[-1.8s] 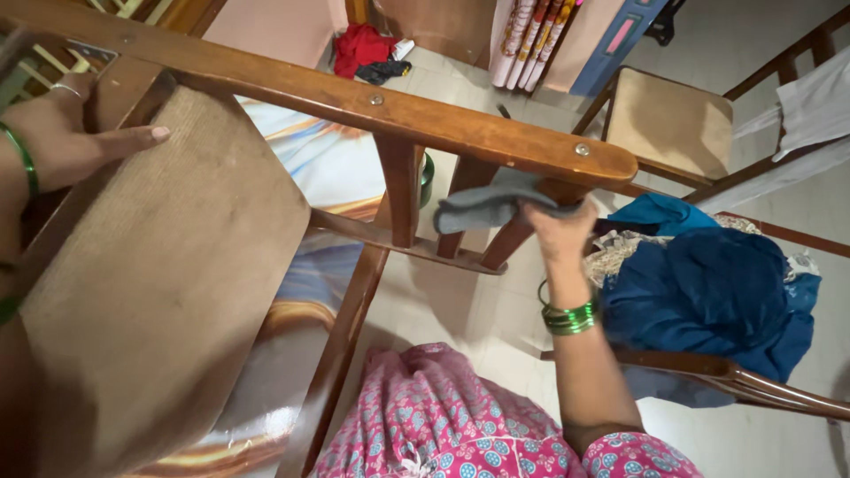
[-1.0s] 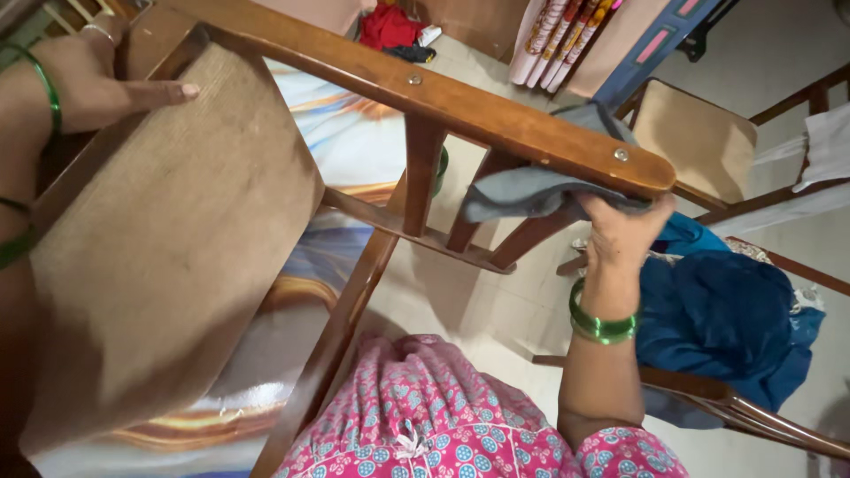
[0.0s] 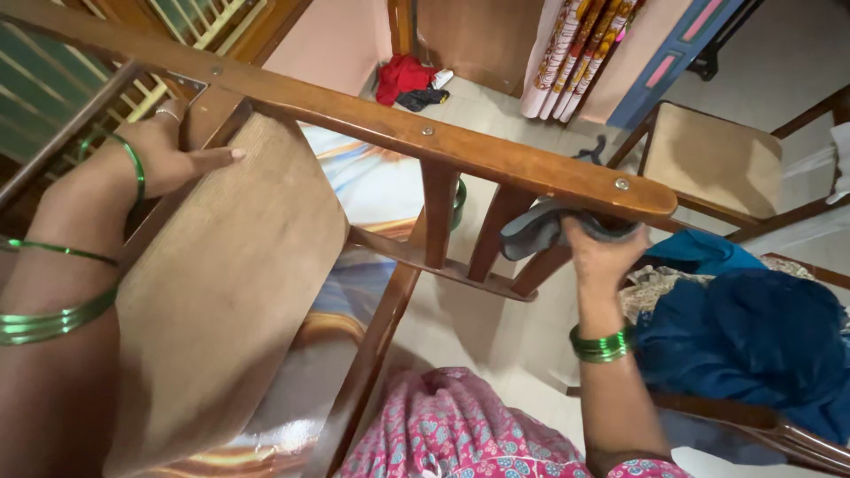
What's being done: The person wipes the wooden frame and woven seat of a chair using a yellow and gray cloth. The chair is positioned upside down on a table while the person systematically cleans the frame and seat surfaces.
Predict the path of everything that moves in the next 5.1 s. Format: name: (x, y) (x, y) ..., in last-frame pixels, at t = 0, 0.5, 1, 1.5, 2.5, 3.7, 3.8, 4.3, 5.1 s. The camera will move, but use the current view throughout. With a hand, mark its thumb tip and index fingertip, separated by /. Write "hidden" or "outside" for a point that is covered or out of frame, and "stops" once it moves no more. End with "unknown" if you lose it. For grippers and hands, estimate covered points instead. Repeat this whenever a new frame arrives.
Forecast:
yellow and gray cloth: (551, 223) (493, 289) (552, 217) (497, 288) (527, 229) (524, 212) (517, 211) (516, 200) (510, 212)
wooden chair with beige woven seat: (266, 246) (264, 249) (266, 241) (262, 245) (248, 244) (254, 242) stops
left hand: (237, 159)/(175, 108) (235, 152)/(180, 109) (233, 154)/(177, 105) (239, 149)/(177, 102) (236, 148)/(169, 81) (237, 149)/(171, 90) (236, 149)/(170, 93) (238, 151)/(176, 92) (242, 148)/(182, 89)
right hand: (564, 216)/(603, 198) (508, 286)/(527, 275) (561, 211)/(605, 193) (507, 280)/(534, 271) (511, 250)/(540, 219) (518, 223)/(534, 205) (505, 223)/(520, 204) (491, 209)/(526, 182) (483, 221)/(505, 202)

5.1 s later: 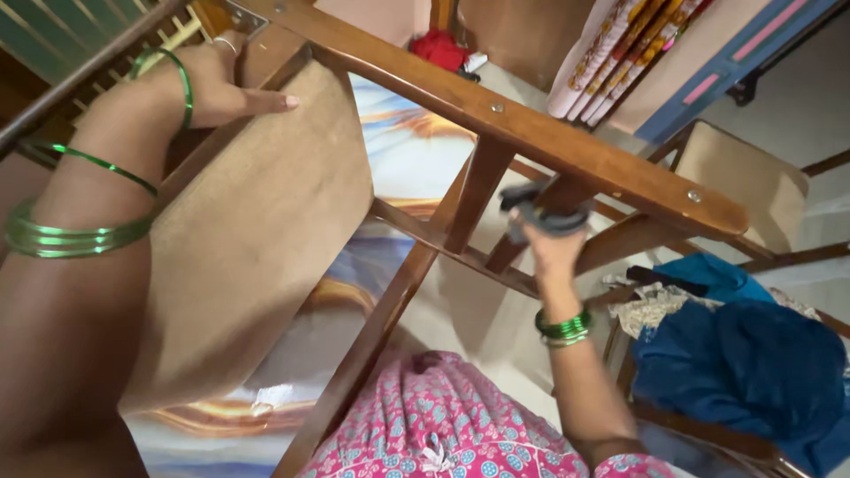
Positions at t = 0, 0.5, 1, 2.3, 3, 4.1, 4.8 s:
yellow and gray cloth: (545, 212) (508, 255) (562, 200) (510, 267) (479, 212) (462, 240) (472, 217)
wooden chair with beige woven seat: (292, 207) (287, 209) (292, 207) (262, 199) (271, 209) (279, 202) (272, 191)
left hand: (292, 113)/(237, 46) (288, 114)/(232, 57) (291, 112)/(236, 53) (266, 114)/(221, 64) (279, 121)/(242, 87) (276, 124)/(234, 67) (280, 122)/(237, 77)
right hand: (516, 218)/(540, 202) (484, 255)/(500, 246) (527, 194)/(568, 173) (477, 272)/(497, 268) (446, 207)/(473, 197) (435, 237)/(459, 226) (441, 211)/(462, 208)

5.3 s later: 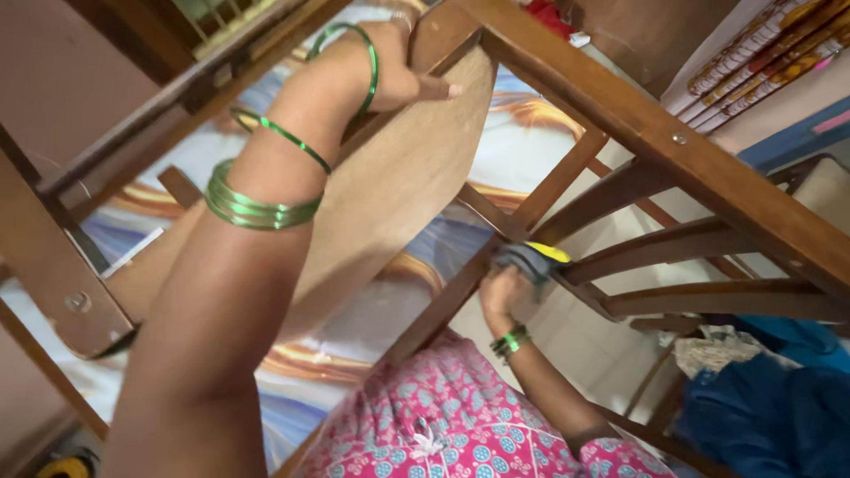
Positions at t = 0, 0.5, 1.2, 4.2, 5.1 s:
yellow and gray cloth: (531, 260) (484, 198) (490, 195) (358, 219) (265, 278)
wooden chair with beige woven seat: (414, 162) (401, 165) (409, 164) (292, 275) (357, 203)
left hand: (454, 97)/(418, 30) (461, 87)/(436, 58) (454, 100)/(432, 38) (189, 196)/(204, 174) (177, 201)/(185, 160)
right hand: (490, 260)/(504, 262) (450, 217)/(461, 210) (459, 217)/(477, 205) (354, 284)/(356, 247) (261, 321)/(262, 290)

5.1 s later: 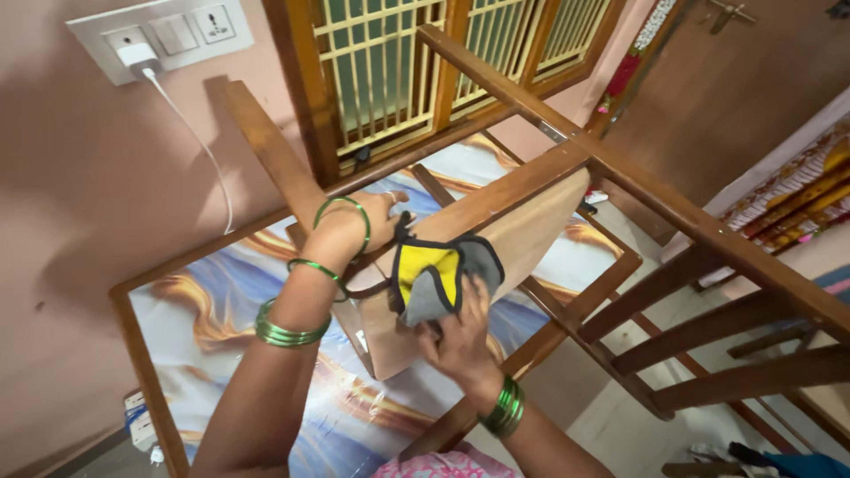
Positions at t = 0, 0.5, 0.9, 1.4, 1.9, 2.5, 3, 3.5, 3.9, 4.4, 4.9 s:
yellow and gray cloth: (444, 276) (568, 193) (434, 284) (546, 216) (381, 274) (550, 191) (445, 246) (529, 215) (408, 313) (584, 201) (454, 338)
wooden chair with beige woven seat: (518, 232) (492, 248) (515, 232) (476, 260) (501, 243) (476, 265) (516, 233) (475, 259) (490, 246) (498, 255) (506, 246)
left hand: (407, 215)/(406, 195) (409, 218)/(402, 198) (402, 205)/(406, 188) (390, 197)/(391, 169) (394, 201)/(384, 170) (403, 214)/(392, 182) stops
right hand: (431, 309)/(442, 283) (565, 197)/(578, 187) (423, 318)/(429, 284) (535, 208)/(559, 186) (373, 309)/(390, 270) (548, 183)/(567, 171) (450, 255)/(461, 223) (519, 221)/(539, 206) (413, 333)/(413, 325) (564, 219)/(582, 201) (437, 366)/(439, 350)

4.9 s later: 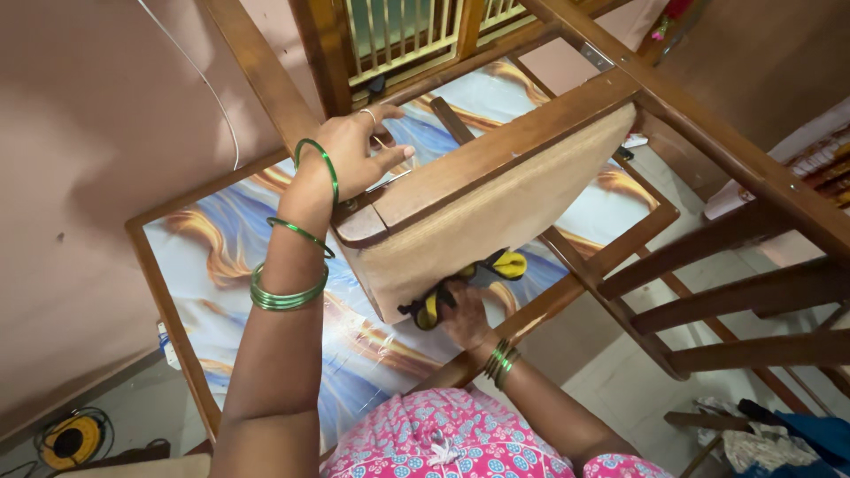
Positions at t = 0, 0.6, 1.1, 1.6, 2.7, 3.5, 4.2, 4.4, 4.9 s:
yellow and gray cloth: (462, 284) (535, 208) (575, 225) (518, 259) (635, 139) (548, 218) (437, 307) (529, 222) (448, 292)
wooden chair with beige woven seat: (518, 193) (519, 196) (527, 187) (527, 190) (512, 188) (502, 173) (483, 198) (475, 193) (492, 206)
left hand: (410, 153)/(399, 112) (410, 145)/(397, 105) (406, 150)/(394, 112) (407, 145)/(394, 107) (386, 137)/(361, 124) (379, 135)/(357, 153) (420, 128)/(406, 109) (426, 132)/(411, 128) (436, 147)/(424, 143)
right hand: (443, 311)/(445, 296) (520, 219)/(544, 199) (592, 221)/(620, 222) (505, 265)/(523, 245) (627, 157)/(656, 131) (532, 212)/(527, 205) (462, 312)/(461, 300) (518, 243)/(548, 221) (419, 319)/(418, 302)

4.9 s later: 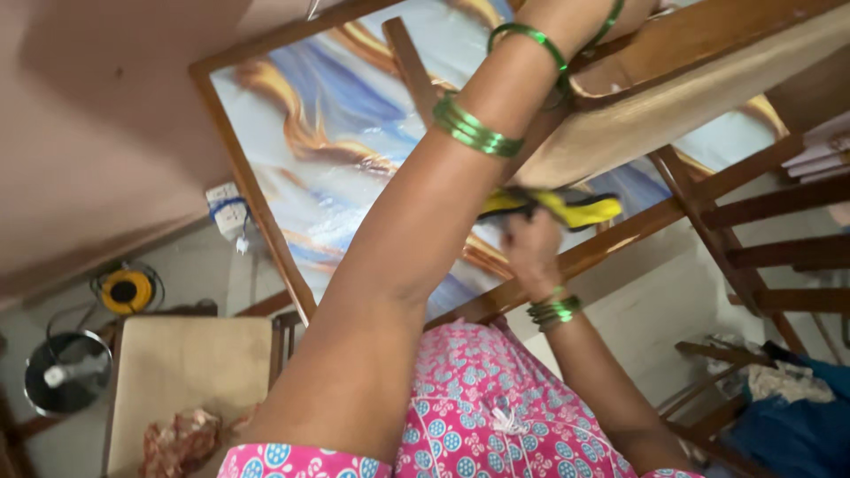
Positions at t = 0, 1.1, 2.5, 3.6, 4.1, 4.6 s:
yellow and gray cloth: (551, 206) (587, 201) (584, 188) (738, 92) (727, 78) (703, 82)
wooden chair with beige woven seat: (684, 104) (722, 101) (746, 101) (677, 123) (691, 136) (783, 91)
left hand: (633, 11)/(607, 6) (634, 15)/outside (633, 3)/outside (631, 18)/outside (629, 20)/outside (618, 27)/outside
right hand: (512, 230)/(515, 213) (602, 203)/(619, 193) (549, 212)/(567, 206) (729, 114)/(767, 89) (724, 104)/(760, 78) (670, 155)/(712, 115)

